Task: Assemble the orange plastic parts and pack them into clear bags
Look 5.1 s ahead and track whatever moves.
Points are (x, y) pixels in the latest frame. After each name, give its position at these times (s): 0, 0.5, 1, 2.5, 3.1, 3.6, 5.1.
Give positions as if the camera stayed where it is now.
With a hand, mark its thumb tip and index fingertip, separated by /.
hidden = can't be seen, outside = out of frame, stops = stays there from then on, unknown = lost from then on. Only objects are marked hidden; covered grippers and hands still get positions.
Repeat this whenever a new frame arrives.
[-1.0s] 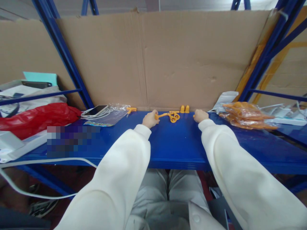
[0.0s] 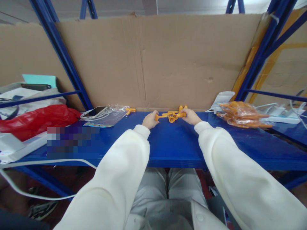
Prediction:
orange plastic sleeve: (181, 115) (180, 115) (175, 116) (174, 115) stops
right hand: (182, 117)/(179, 114) (181, 117)/(178, 114) (174, 118)/(170, 113) (172, 117)/(175, 115) (176, 111)/(176, 118) (176, 109)/(176, 119) (172, 113)/(176, 119)

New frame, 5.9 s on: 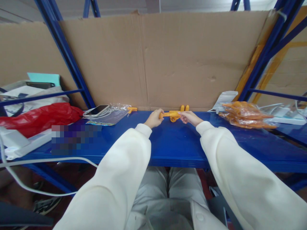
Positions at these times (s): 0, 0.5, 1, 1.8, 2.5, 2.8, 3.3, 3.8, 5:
orange plastic sleeve: (175, 114) (174, 115) (174, 115) (174, 114) (168, 119) stops
orange T-handle corkscrew: (133, 109) (133, 109) (133, 109) (133, 109) (133, 109) (133, 109) (133, 109) (137, 110) (151, 112)
orange T-handle corkscrew: (130, 111) (130, 111) (130, 111) (130, 111) (130, 111) (130, 111) (130, 111) (133, 111) (140, 114)
left hand: (162, 119)/(164, 115) (161, 119)/(163, 115) (161, 119)/(163, 114) (161, 118)/(164, 116) (159, 119)/(162, 118) (153, 121)/(154, 116) (135, 118)/(131, 112) (135, 117)/(136, 115) (152, 119)/(154, 118)
right hand: (174, 111)/(181, 117) (175, 115)/(176, 115) (174, 114)/(175, 116) (175, 116)/(172, 112) (177, 115)/(173, 114) (187, 111)/(182, 111) (185, 115)/(181, 115) stops

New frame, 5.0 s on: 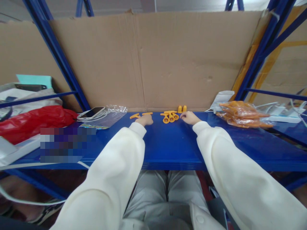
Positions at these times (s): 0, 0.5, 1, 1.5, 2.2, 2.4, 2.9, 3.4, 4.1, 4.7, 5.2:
orange T-handle corkscrew: (147, 114) (150, 116) (152, 118) (151, 119) (150, 124) (147, 122) (150, 122) (153, 121) (154, 119) (155, 120) (155, 121)
left hand: (149, 121)/(151, 120) (155, 122)/(157, 124) (155, 122)/(156, 117) (155, 123)/(158, 120) (155, 123)/(151, 119) (151, 122)/(144, 120) (151, 122)/(148, 123) (152, 122)/(150, 120) (155, 120)/(151, 120) stops
right hand: (183, 117)/(178, 118) (183, 118)/(178, 119) (182, 118)/(178, 119) (182, 118)/(178, 119) (182, 118)/(178, 120) (182, 119)/(178, 120) (182, 119)/(178, 120) (182, 119)/(178, 119) (188, 116)/(188, 109) (183, 113)/(182, 108) (185, 110)/(183, 111)

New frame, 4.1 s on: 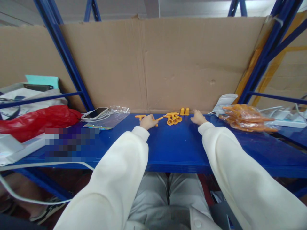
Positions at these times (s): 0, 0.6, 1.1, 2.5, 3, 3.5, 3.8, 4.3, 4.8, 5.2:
orange plastic sleeve: (187, 111) (185, 112) (186, 112) (188, 113) (189, 113) (190, 115) (191, 114) (186, 120) (186, 117) (186, 115)
right hand: (191, 118)/(191, 111) (186, 115)/(184, 110) (188, 112)/(186, 113) (190, 113)/(189, 113) (189, 116)/(187, 115) (191, 116)/(191, 111) (190, 116)/(192, 112) (185, 119)/(186, 120) (187, 120)/(185, 116) (184, 116)/(185, 113)

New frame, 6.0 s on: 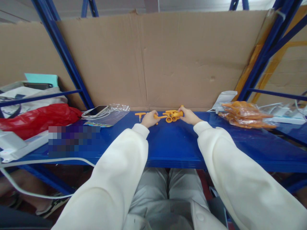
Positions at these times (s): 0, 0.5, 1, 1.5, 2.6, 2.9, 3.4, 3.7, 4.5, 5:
right hand: (180, 117)/(177, 113) (182, 116)/(178, 112) (176, 117)/(172, 114) (173, 116)/(172, 112) (173, 117)/(176, 112) (171, 115)/(175, 114) (171, 114)/(175, 113) (172, 111)/(176, 117) (172, 112)/(174, 118) (172, 116)/(175, 115)

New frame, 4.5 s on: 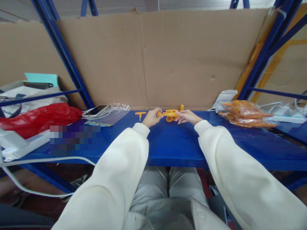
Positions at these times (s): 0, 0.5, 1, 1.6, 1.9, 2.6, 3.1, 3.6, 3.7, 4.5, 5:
orange T-handle corkscrew: (161, 114) (161, 114) (161, 114) (154, 116) (150, 113) (161, 115) (160, 114) (159, 112) (159, 112) (163, 114) (163, 114)
orange plastic sleeve: (174, 114) (174, 114) (174, 114) (163, 120) (155, 122) (162, 120) (160, 120) (162, 119) (162, 119) stops
left hand: (162, 117)/(162, 114) (162, 116)/(162, 113) (161, 116)/(161, 113) (150, 118)/(154, 116) (150, 118)/(154, 115) (163, 117)/(164, 115) (159, 118)/(161, 118) (159, 119)/(161, 118) (158, 117)/(160, 117) (163, 120)/(166, 116) (147, 118)/(145, 117)
right hand: (173, 111)/(175, 117) (172, 115)/(175, 114) (173, 110)/(175, 116) (179, 114)/(179, 116) (179, 116)/(177, 118) (177, 117)/(175, 117) (174, 122)/(170, 115) unknown

